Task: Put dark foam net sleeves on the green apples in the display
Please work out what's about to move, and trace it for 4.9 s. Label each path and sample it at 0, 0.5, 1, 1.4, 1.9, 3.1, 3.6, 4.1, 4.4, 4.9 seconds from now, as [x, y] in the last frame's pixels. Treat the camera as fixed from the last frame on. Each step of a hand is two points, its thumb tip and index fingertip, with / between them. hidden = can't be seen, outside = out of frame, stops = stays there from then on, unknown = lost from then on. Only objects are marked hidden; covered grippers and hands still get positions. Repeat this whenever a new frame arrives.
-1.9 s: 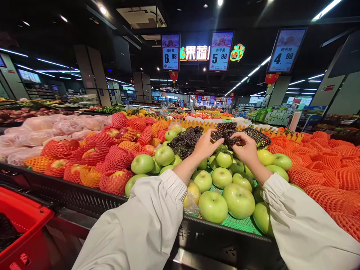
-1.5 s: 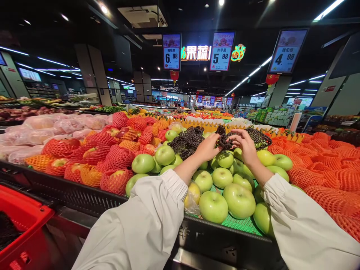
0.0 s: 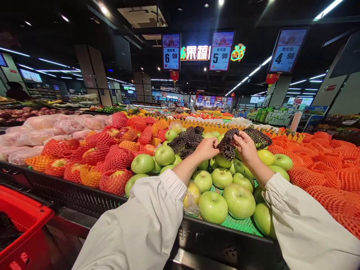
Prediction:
dark foam net sleeve: [227, 146] [235, 150] [229, 145] [226, 153] [224, 154] [224, 156] [222, 159] stops
left hand: [218, 151]/[216, 149] [228, 144]/[224, 146] [222, 139]/[216, 141] [217, 150]/[218, 147] [213, 158]/[216, 158] [213, 163]/[215, 159] [212, 166]/[216, 159] stops
right hand: [232, 135]/[235, 135] [227, 142]/[228, 140] [237, 134]/[237, 136] [230, 149]/[231, 148] [223, 142]/[234, 158] [238, 155]/[233, 151] [232, 152]/[222, 152] [231, 143]/[230, 151] [225, 149]/[228, 154] [217, 158]/[225, 156]

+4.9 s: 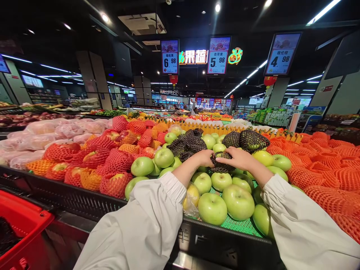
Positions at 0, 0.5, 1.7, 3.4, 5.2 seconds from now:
dark foam net sleeve: [222, 162] [221, 158] [224, 145] [238, 140] [219, 179]
green apple: [222, 160] [221, 158] [225, 143] [238, 141] [220, 177]
left hand: [212, 168]/[214, 160] [212, 168]/[216, 160] [213, 151]/[212, 143] [216, 146]/[215, 140] unknown
right hand: [216, 160]/[224, 157] [218, 169]/[225, 158] [216, 152]/[228, 139] [229, 138]/[240, 136] [220, 188]/[214, 175]

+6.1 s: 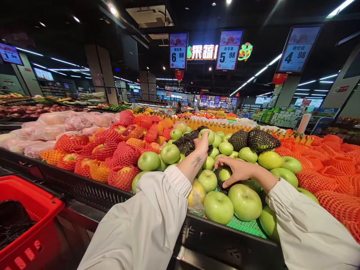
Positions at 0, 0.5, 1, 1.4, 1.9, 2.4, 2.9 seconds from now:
green apple: hidden [213, 139] [228, 149] [226, 156] [224, 158] [223, 158] [220, 159]
dark foam net sleeve: hidden hidden hidden [201, 134] [200, 140] [220, 125] [219, 133]
right hand: [225, 189]/[217, 171] [220, 175]/[219, 173] [222, 159]/[225, 140] [221, 165]/[223, 149] [218, 165]/[220, 150] [219, 165]/[221, 151] [218, 167]/[218, 152]

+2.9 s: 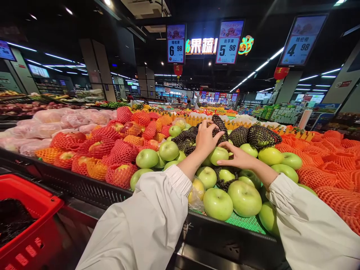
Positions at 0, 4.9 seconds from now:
dark foam net sleeve: [219, 129] [225, 153]
right hand: [218, 163]/[218, 149] [220, 164]/[226, 150]

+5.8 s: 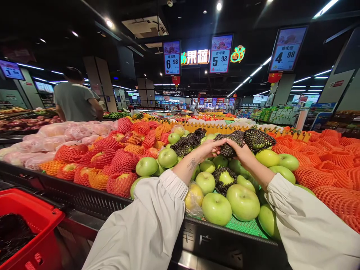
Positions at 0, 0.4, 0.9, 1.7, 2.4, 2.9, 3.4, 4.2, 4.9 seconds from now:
green apple: [227, 149] [227, 144] [228, 142] [233, 141] [228, 152] [227, 153] [227, 154] [213, 153] [209, 161]
dark foam net sleeve: [227, 147] [227, 143] [228, 142] [231, 140] [227, 153] [226, 154] [226, 155] [213, 153] [209, 161]
green apple: [207, 167] [207, 167] [207, 167] [207, 167] [207, 167] [206, 167] [200, 152] [190, 127] [183, 122]
left hand: [228, 139]/[222, 145] [220, 136]/[217, 142] [220, 132]/[217, 140] [222, 140]/[216, 143] [218, 165]/[208, 158] [218, 163]/[206, 157] unknown
right hand: [226, 140]/[227, 139] [218, 152]/[220, 139] [218, 153]/[233, 138] [226, 140]/[236, 131] [222, 156]/[230, 143] [220, 163]/[227, 146] [224, 162]/[227, 146] [210, 162]/[214, 144] [204, 167]/[203, 156]

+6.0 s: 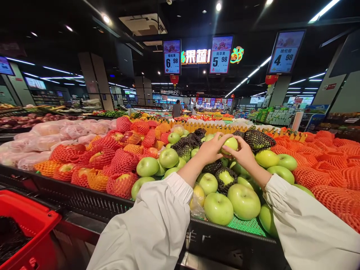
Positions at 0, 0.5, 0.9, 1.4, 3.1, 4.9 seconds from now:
dark foam net sleeve: hidden [198, 135] [198, 137] [210, 134] [226, 140] [224, 142]
left hand: [226, 155]/[232, 136] [219, 156]/[211, 153] [211, 139]/[215, 124] [204, 135]/[211, 124] [228, 142]/[224, 138] unknown
right hand: [222, 148]/[228, 140] [221, 153]/[231, 141] [236, 134]/[229, 142] [219, 151]/[230, 141] [219, 153]/[222, 139] [229, 150]/[232, 145]

